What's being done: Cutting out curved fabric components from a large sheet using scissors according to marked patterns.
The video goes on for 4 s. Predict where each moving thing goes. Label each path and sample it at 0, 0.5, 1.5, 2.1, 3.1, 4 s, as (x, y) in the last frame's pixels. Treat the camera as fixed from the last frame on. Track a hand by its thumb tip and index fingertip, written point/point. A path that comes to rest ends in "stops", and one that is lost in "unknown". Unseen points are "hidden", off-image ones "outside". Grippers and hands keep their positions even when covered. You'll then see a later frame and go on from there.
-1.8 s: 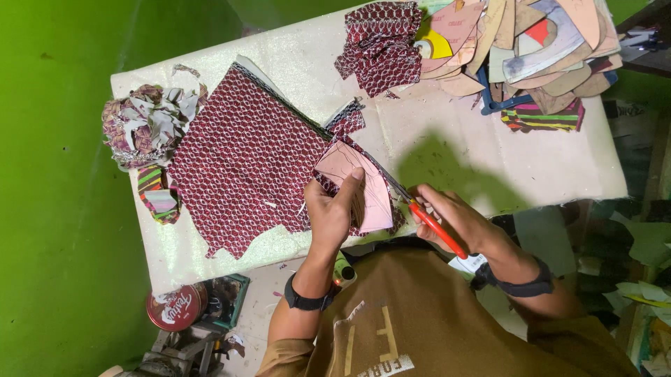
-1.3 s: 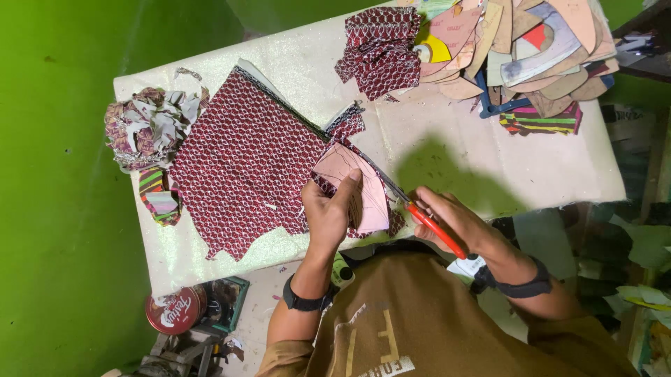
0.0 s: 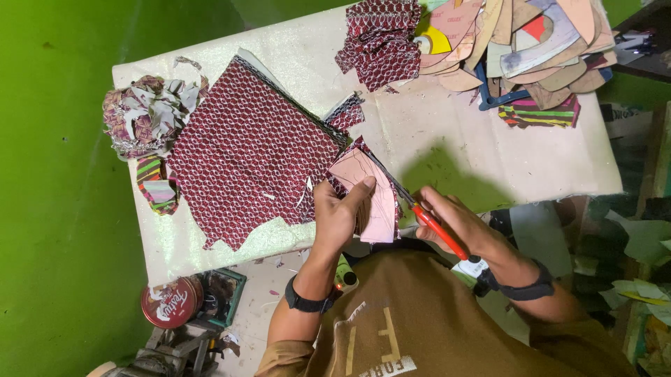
pink pattern template with maroon fabric piece: (367, 193) (368, 197) (367, 207) (368, 209) (366, 211) (367, 215)
left hand: (370, 181)/(373, 181) (371, 185)/(374, 181) (371, 193)/(363, 175) (373, 195)/(366, 176) stops
right hand: (410, 231)/(427, 212) (412, 240)/(420, 212) (412, 240)/(416, 209) (410, 240)/(416, 211) (406, 238)/(411, 204) (407, 232)/(418, 204)

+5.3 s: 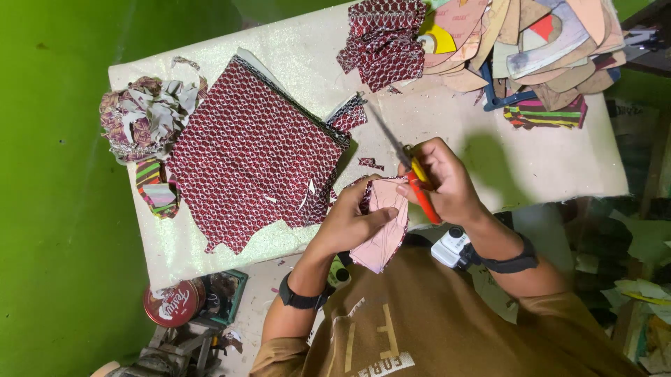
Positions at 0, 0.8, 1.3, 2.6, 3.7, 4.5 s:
scissors with red and yellow handles: (407, 168) (432, 136) (437, 122) (408, 161) (401, 182) (373, 208)
pink pattern template with maroon fabric piece: (382, 222) (379, 178) (364, 146) (345, 175) (346, 187) (270, 189)
left hand: (395, 214)/(394, 192) (338, 163)/(356, 166) (366, 199)/(358, 138) (376, 181)/(371, 175) (376, 197)/(371, 187) (302, 195)/(298, 186)
right hand: (400, 189)/(410, 159) (413, 160)/(435, 140) (405, 139)/(434, 126) (384, 177)/(410, 162) (386, 194)/(408, 180) (364, 230)/(365, 205)

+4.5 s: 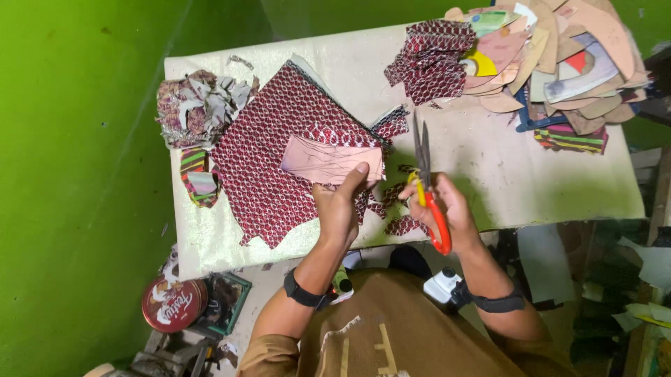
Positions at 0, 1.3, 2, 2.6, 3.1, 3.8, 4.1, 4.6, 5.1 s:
scissors with red and yellow handles: (427, 186) (387, 199) (386, 199) (386, 200) (387, 201) stops
left hand: (363, 167)/(358, 160) (354, 158)/(345, 152) (353, 158)/(348, 152) (354, 161)/(347, 153) (355, 161)/(347, 152) (357, 164)/(352, 158) (358, 165)/(351, 158) (359, 168)/(352, 161) (362, 172)/(353, 164)
right hand: (416, 206)/(418, 184) (379, 218)/(379, 198) (377, 218)/(380, 203) (388, 227)/(376, 206) (385, 229)/(378, 207) (387, 234)/(382, 205) (381, 232)/(388, 210) (377, 224)/(390, 210) (383, 234)/(390, 207)

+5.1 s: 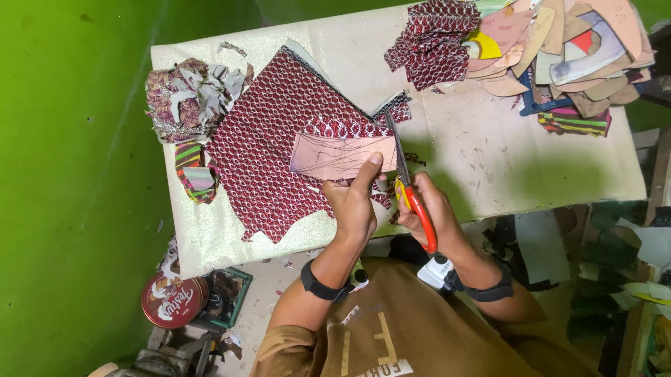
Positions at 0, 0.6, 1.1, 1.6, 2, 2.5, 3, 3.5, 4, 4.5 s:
scissors with red and yellow handles: (406, 183) (432, 203) (427, 210) (423, 209) (422, 207) (421, 211) (416, 215) stops
pink pattern template with maroon fabric piece: (343, 153) (337, 145) (350, 146) (358, 146) (361, 148) (358, 148) (353, 151) (358, 159) (362, 162) (365, 166)
left hand: (377, 158)/(367, 150) (360, 172)/(362, 164) (368, 176)/(366, 171) (375, 177)/(371, 169) (376, 177)/(373, 168) (373, 177)/(365, 166) (369, 181)/(366, 175) (376, 187)/(373, 178) (380, 191)/(378, 182) (382, 195)/(383, 188)
right hand: (399, 223)/(404, 193) (429, 234)/(421, 209) (433, 237)/(421, 217) (433, 203)/(417, 222) (436, 237)/(417, 219) (433, 243)/(418, 223) (419, 234)/(420, 226) (410, 244)/(418, 225) (426, 206)/(419, 222) (421, 208)/(412, 222)

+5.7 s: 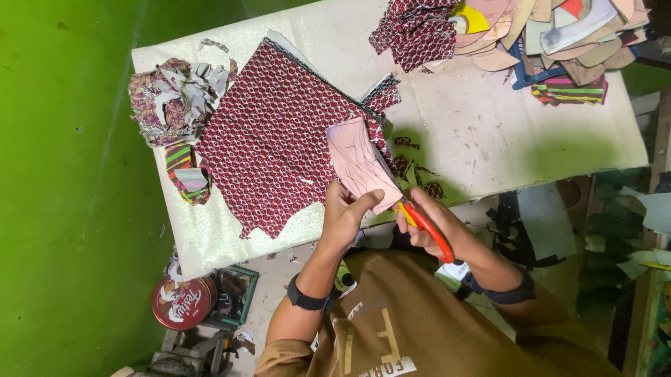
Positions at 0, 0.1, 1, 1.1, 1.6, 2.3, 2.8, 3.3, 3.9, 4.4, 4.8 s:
scissors with red and yellow handles: (405, 204) (409, 207) (436, 164) (433, 164) (430, 176) (430, 185) (468, 237) (439, 219) (427, 211) (429, 213) (427, 218)
pink pattern template with maroon fabric piece: (361, 165) (357, 164) (375, 167) (375, 167) (382, 174) (378, 180) (349, 182) (371, 182) (384, 182) stops
left hand: (379, 194)/(374, 178) (376, 193)/(371, 177) (397, 189)/(394, 181) (397, 190)/(392, 179) (378, 173)/(376, 168) (369, 172)/(364, 165) (339, 172)/(332, 156) (358, 173)/(353, 163) (373, 172)/(367, 159) stops
right hand: (411, 243)/(411, 216) (425, 245)/(402, 209) (411, 187)/(422, 165) (409, 188)/(421, 166) (416, 194)/(430, 176) (416, 203)/(429, 186) (469, 276)/(452, 225) (449, 203)/(430, 227) (421, 230)/(416, 210) (416, 230)/(411, 207) (415, 230)/(416, 212)

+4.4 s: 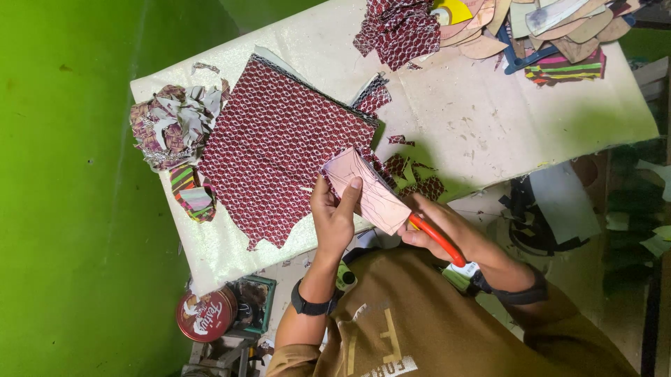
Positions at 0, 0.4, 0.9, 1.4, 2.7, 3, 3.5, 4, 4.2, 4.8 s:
scissors with red and yellow handles: (413, 217) (413, 221) (414, 223) (418, 226) (415, 228) (415, 226) (410, 216) (406, 209) (412, 202) (453, 161)
pink pattern template with maroon fabric piece: (367, 191) (366, 194) (366, 195) (371, 200) (370, 206) (373, 208) (374, 210) (378, 213) (379, 212) (416, 226)
left hand: (356, 180)/(351, 171) (355, 183)/(350, 172) (356, 184)/(349, 173) (361, 188)/(355, 177) (360, 190)/(352, 172) (364, 192)/(358, 176) (365, 193)/(360, 177) (371, 193)/(367, 177) (371, 194)/(368, 179) (419, 212)/(420, 196)
right hand: (401, 235)/(396, 211) (401, 234)/(402, 216) (400, 240)/(402, 223) (405, 247)/(396, 218) (401, 250)/(399, 217) (403, 252)/(400, 212) (408, 252)/(409, 216) (409, 245)/(403, 210) (412, 213)/(412, 210) (433, 190)/(440, 160)

